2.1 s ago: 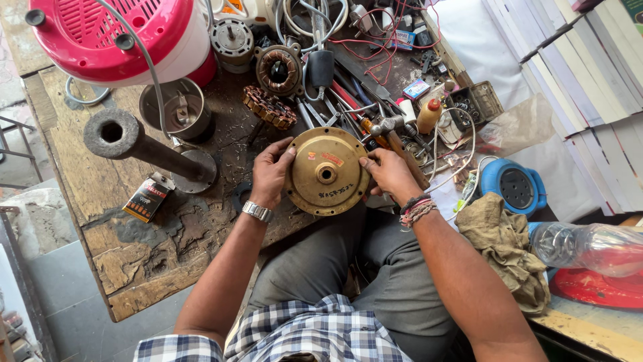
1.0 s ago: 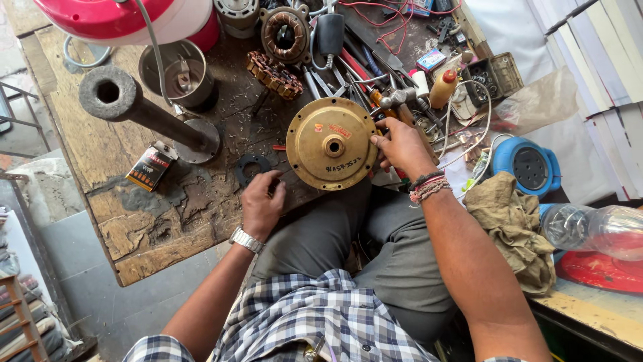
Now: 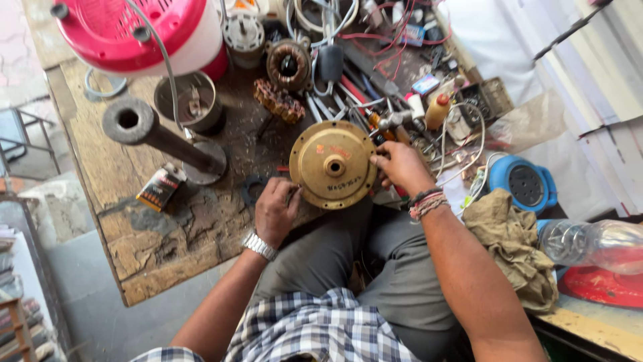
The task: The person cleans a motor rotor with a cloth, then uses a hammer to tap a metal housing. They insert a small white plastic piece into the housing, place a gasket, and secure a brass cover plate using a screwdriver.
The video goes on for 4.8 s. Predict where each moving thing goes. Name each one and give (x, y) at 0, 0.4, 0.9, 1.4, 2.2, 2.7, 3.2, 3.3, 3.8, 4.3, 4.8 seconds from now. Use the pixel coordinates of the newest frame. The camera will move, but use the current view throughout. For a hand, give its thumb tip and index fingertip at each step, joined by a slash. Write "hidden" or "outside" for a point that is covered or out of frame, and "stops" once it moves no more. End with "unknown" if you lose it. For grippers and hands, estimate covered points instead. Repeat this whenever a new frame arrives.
left hand: (299, 190)/(293, 186) (297, 184)/(293, 177) (293, 164)/(293, 159) (295, 164)/(296, 153) (295, 161)/(295, 154) (294, 161)/(294, 154) (295, 160)/(294, 152) (294, 162)/(295, 153) (293, 163)/(294, 154) (292, 160)/(291, 153) (293, 157)/(293, 152)
right hand: (371, 158)/(376, 153) (371, 161)/(376, 154) (365, 187)/(370, 134) (367, 187)/(374, 134) (365, 187)/(371, 139) (362, 186)/(372, 139) (360, 187)/(371, 139) (361, 187)/(372, 139) (361, 184)/(372, 140) (367, 158)/(366, 156) (368, 158)/(369, 160)

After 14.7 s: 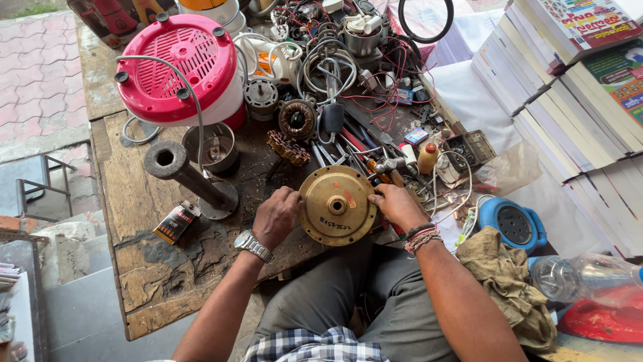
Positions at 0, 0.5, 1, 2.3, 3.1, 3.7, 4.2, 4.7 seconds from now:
left hand: (300, 201)/(297, 196) (329, 198)/(329, 194) (341, 200)/(347, 192) (321, 193)/(299, 170) (323, 192)/(300, 171) (330, 197)/(304, 173) stops
right hand: (370, 196)/(376, 191) (343, 204)/(343, 188) (350, 197)/(350, 188) (369, 177)/(367, 175) (368, 175)/(368, 173) (362, 178)/(363, 170) (358, 181)/(359, 172) (359, 181)/(359, 173)

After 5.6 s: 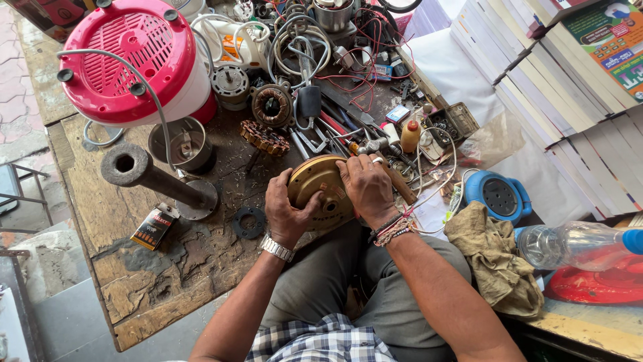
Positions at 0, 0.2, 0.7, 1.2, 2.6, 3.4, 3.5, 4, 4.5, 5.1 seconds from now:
red and green handled screwdriver: hidden hidden hidden hidden (367, 196) (367, 196) (361, 192) (388, 161) (373, 148) (364, 149)
left hand: (319, 194)/(290, 170) (319, 194)/(289, 170) (317, 193)/(287, 168) (317, 193)/(287, 169) (307, 187)/(276, 173) (303, 189)/(275, 172) (303, 190)/(274, 171) (303, 187)/(277, 165) stops
right hand: (337, 163)/(351, 170) (338, 165)/(349, 164) (342, 171)/(343, 161) (338, 168)/(346, 167) (363, 160)/(370, 162) (378, 195)/(381, 190) (374, 196)/(378, 188) (391, 156)/(402, 142) (355, 149)/(356, 145) (342, 152)/(344, 148)

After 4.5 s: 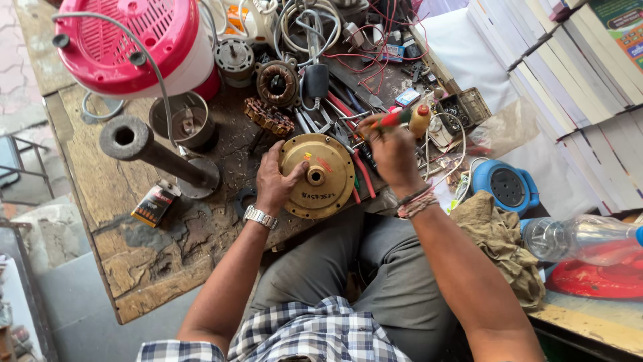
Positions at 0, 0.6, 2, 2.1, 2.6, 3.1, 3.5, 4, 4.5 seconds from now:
red and green handled screwdriver: (385, 122) (376, 120) (361, 112) (357, 114) (368, 114) (369, 116) (378, 118) (374, 113) (363, 147)
right hand: (363, 126)/(363, 123) (349, 129)/(351, 124) (335, 129)/(342, 124) (332, 131)/(338, 124) (339, 129)/(343, 123) (332, 132)/(346, 116) (341, 130)/(343, 123) (336, 129)/(348, 130) (322, 135)/(347, 94)

